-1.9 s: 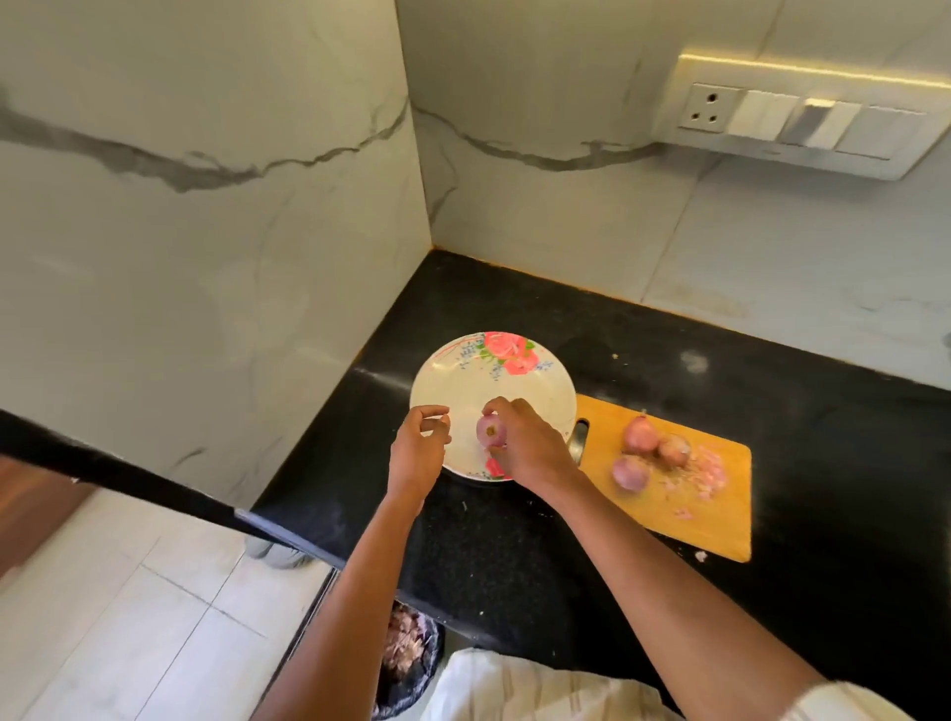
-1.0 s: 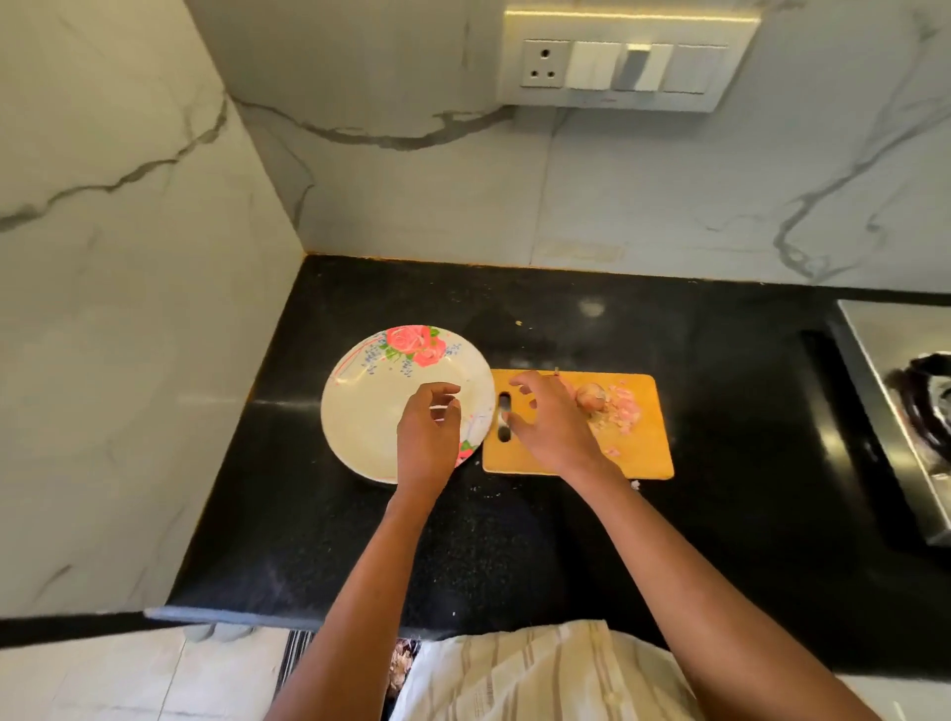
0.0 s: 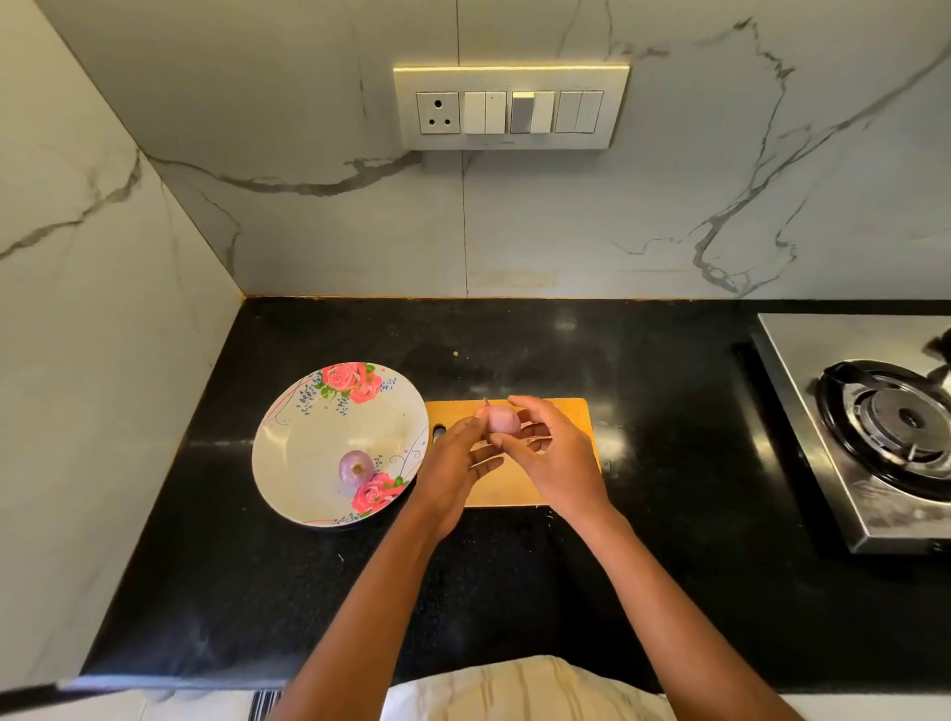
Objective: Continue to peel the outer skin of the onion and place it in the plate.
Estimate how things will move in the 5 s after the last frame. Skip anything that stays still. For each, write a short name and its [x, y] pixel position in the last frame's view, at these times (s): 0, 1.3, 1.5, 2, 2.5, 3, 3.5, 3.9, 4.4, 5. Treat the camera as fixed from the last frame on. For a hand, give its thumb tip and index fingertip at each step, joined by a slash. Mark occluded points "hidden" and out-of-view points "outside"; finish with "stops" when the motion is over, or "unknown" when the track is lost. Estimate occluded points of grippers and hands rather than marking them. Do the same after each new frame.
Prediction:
pink-skinned onion: [502, 422] [511, 423] [513, 429] [508, 430] [507, 428] [505, 427] [511, 427] [517, 428] [521, 428] [502, 425]
left hand: [482, 412]/[502, 413] [526, 421]/[507, 410] [519, 423]/[509, 417] [498, 418]/[499, 418] [495, 412]/[497, 417] [503, 414]/[504, 408] [506, 412]/[518, 415] [512, 408]/[530, 417] [516, 415]/[531, 415] [494, 412]/[509, 407]
right hand: [494, 435]/[507, 400] [531, 422]/[526, 419] [538, 417]/[534, 421] [506, 447]/[513, 414] [511, 436]/[514, 410] [526, 429]/[523, 410] [540, 424]/[537, 413] [536, 424]/[535, 419] [550, 409]/[543, 411] [532, 421]/[527, 404]

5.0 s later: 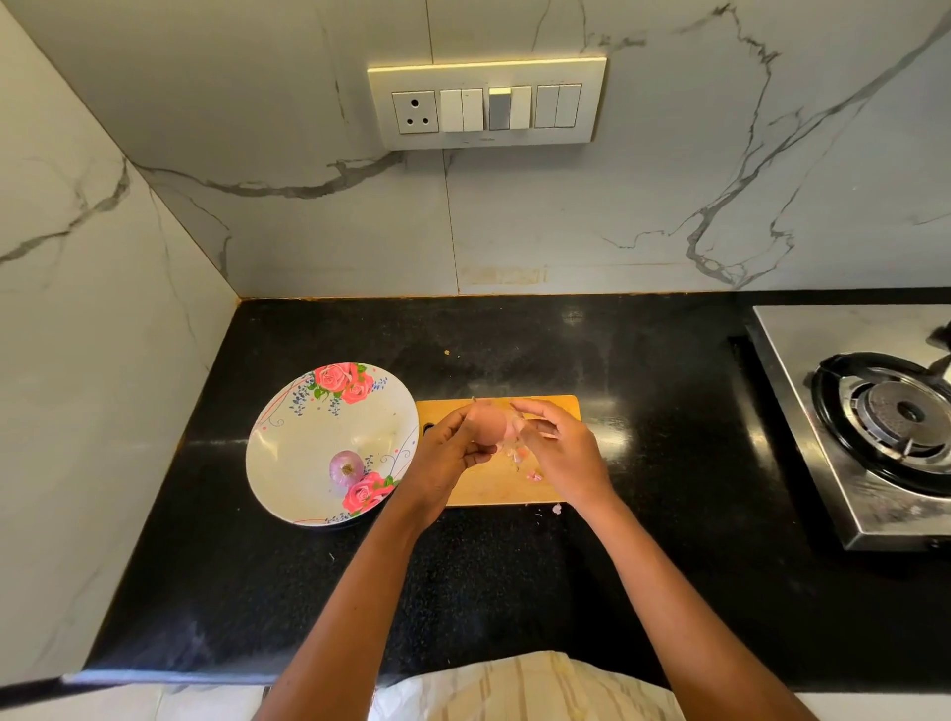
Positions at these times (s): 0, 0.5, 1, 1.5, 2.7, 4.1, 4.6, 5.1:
left hand: [476, 411]/[492, 406] [488, 419]/[499, 408] [499, 412]/[498, 394] [485, 406]/[494, 407] [490, 402]/[501, 395] [489, 408]/[502, 400] [492, 403]/[491, 396] [489, 411]/[493, 405]
right hand: [514, 420]/[510, 402] [514, 418]/[511, 411] [540, 393]/[533, 401] [513, 421]/[512, 411] [514, 417]/[513, 397] [525, 410]/[523, 399] [513, 418]/[511, 400] [516, 424]/[515, 415]

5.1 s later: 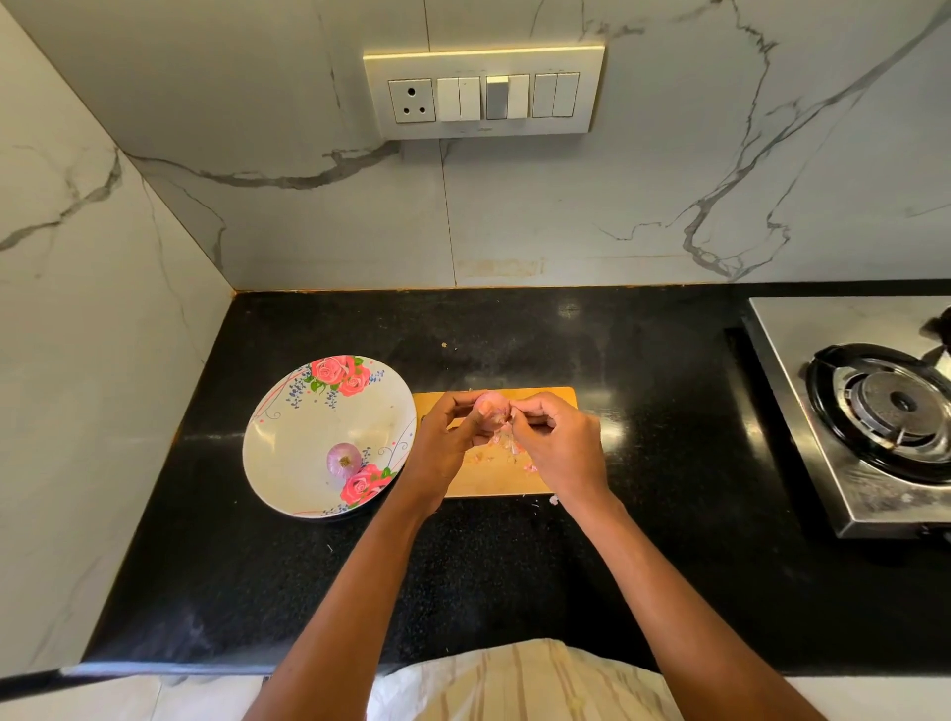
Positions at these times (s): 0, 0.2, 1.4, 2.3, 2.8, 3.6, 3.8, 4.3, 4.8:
right hand: [514, 415]/[514, 406] [520, 409]/[518, 397] [513, 411]/[508, 398] [505, 406]/[504, 387] [512, 417]/[506, 395] [513, 418]/[510, 400] [507, 417]/[512, 399] [520, 401]/[516, 405] [501, 416]/[502, 397]

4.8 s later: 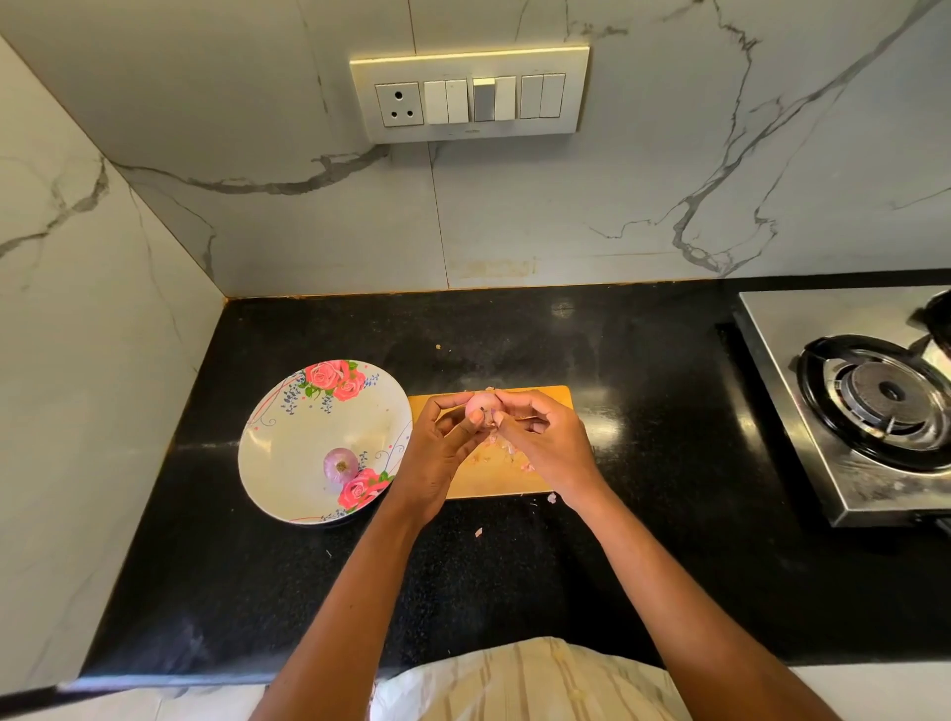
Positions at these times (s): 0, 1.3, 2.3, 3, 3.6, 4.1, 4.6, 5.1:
right hand: [497, 416]/[497, 397] [496, 421]/[514, 409] [504, 416]/[502, 401] [509, 421]/[504, 410] [512, 415]/[506, 406] [494, 423]/[490, 398] [496, 420]/[491, 399] [509, 415]/[509, 407]

